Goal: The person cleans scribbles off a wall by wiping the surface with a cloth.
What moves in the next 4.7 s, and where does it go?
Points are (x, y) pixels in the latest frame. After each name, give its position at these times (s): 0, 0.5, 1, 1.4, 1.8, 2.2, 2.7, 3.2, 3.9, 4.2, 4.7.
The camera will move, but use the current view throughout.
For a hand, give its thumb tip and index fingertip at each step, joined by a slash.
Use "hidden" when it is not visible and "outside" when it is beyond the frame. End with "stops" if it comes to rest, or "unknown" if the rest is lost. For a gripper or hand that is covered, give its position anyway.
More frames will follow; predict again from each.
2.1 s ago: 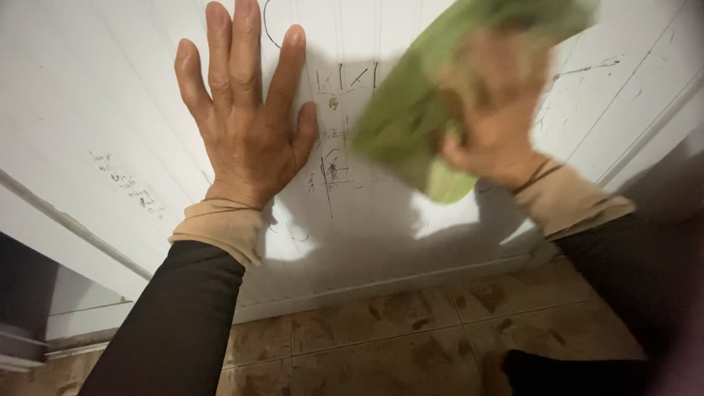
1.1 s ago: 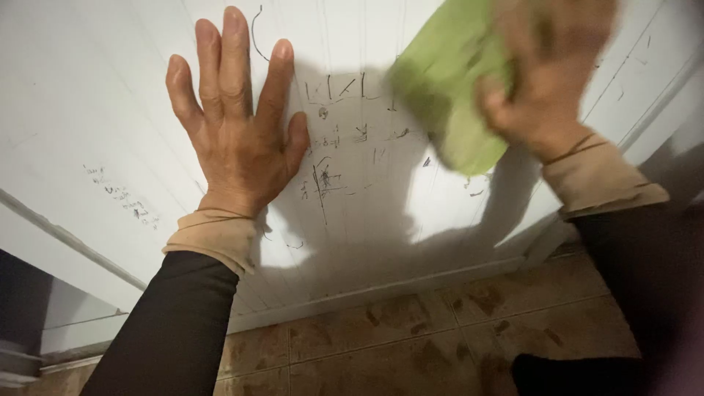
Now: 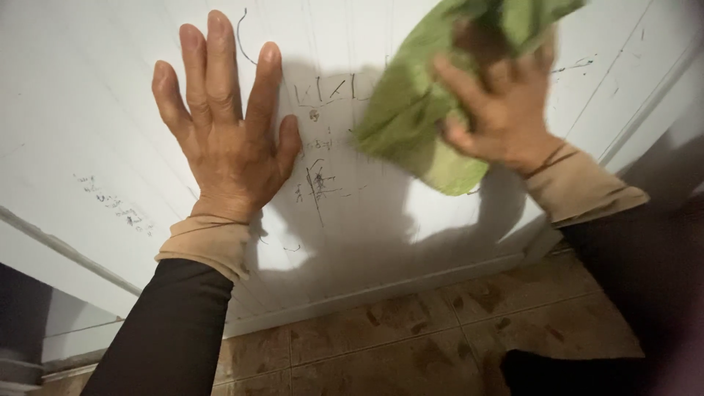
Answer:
green cloth: (451, 86) (458, 84) (492, 66) (479, 78) (483, 74) (490, 71) (495, 70) (484, 75) (475, 79) (468, 87) (468, 88)
right hand: (450, 106)/(451, 49) (463, 108)/(467, 46) (498, 71)/outside (489, 87)/(505, 17) (491, 85)/(515, 16) (500, 77)/(520, 7) (504, 75)/(530, 5) (495, 82)/(519, 14) (483, 94)/(507, 23) (472, 105)/(484, 40) (473, 105)/(487, 45)

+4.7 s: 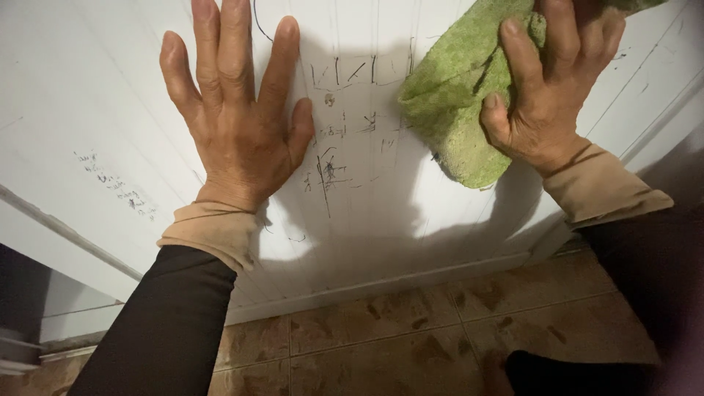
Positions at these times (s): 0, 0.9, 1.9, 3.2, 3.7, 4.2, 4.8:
green cloth: (485, 77) (486, 75) (491, 66) (475, 71) (474, 64) (460, 76) (458, 75)
right hand: (489, 95)/(508, 31) (490, 96)/(509, 29) (500, 72)/outside (471, 82)/(494, 9) (481, 79)/(506, 3) (463, 99)/(463, 33) (466, 99)/(463, 36)

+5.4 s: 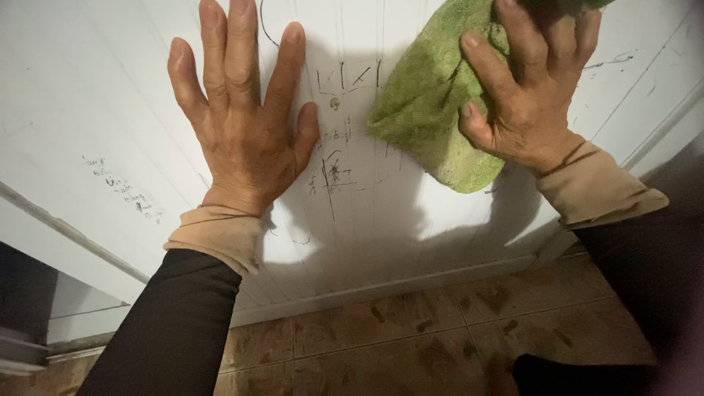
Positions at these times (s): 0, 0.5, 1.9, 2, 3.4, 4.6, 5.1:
green cloth: (462, 84) (458, 88) (449, 101) (448, 101) (460, 88) (448, 102) (448, 103)
right hand: (468, 106)/(467, 43) (459, 121)/(452, 60) (442, 139)/(425, 91) (440, 140)/(422, 93) (465, 116)/(459, 56) (440, 144)/(421, 98) (440, 145)/(421, 100)

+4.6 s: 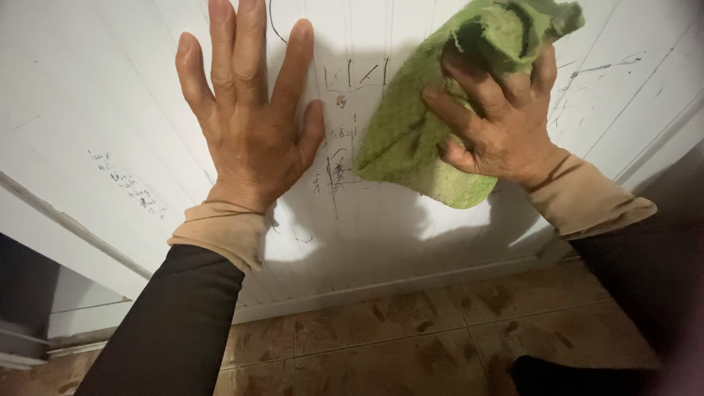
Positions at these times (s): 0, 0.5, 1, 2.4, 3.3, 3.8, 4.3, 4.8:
green cloth: (455, 99) (455, 100) (456, 101) (451, 107) (447, 108) (450, 107) (451, 97) (436, 111)
right hand: (446, 141)/(428, 94) (446, 143)/(428, 97) (446, 142)/(429, 94) (441, 149)/(421, 106) (439, 151)/(420, 112) (441, 149)/(422, 110) (443, 137)/(427, 86) (432, 151)/(412, 115)

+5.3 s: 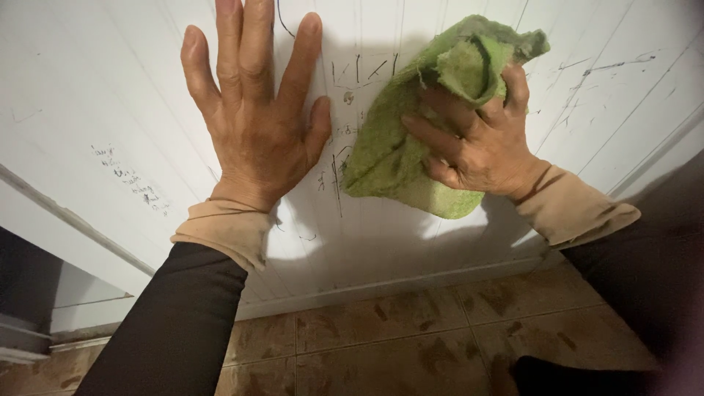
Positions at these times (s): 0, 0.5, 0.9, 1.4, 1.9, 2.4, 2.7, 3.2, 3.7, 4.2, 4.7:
green cloth: (437, 116) (435, 117) (438, 116) (439, 113) (444, 105) (457, 96) (453, 95) (449, 103) (442, 109) (437, 110) (462, 92)
right hand: (430, 155)/(412, 122) (427, 158)/(409, 123) (423, 155)/(408, 123) (425, 152)/(411, 120) (436, 145)/(417, 105) (449, 136)/(435, 91) (444, 137)/(429, 90) (438, 146)/(422, 101) (434, 153)/(418, 113) (426, 153)/(412, 120) (447, 131)/(434, 80)

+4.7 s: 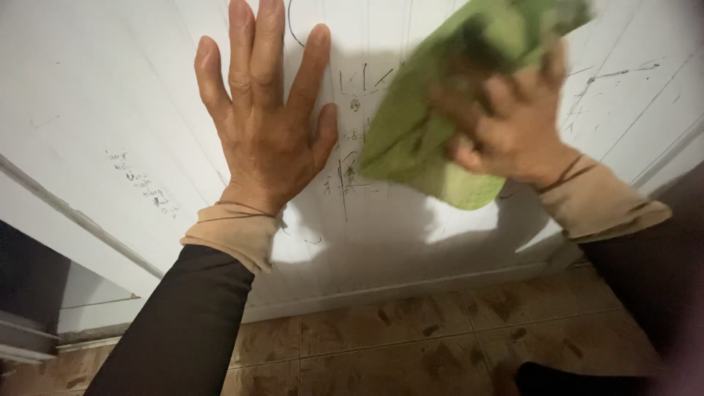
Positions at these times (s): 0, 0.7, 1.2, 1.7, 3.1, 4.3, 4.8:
green cloth: (462, 97) (477, 84) (420, 97) (389, 64) outside (314, 42) (293, 44)
left hand: (314, 113)/(321, 34) (314, 116)/(318, 37) (314, 117)/(309, 46) (393, 159)/(354, 58) (201, 2)/outside (359, 81)/(319, 12) (338, 67)/outside
right hand: (447, 135)/(434, 85) (473, 113)/(477, 45) (398, 139)/(386, 91) (369, 99)/(351, 64) (464, 32)/outside unknown

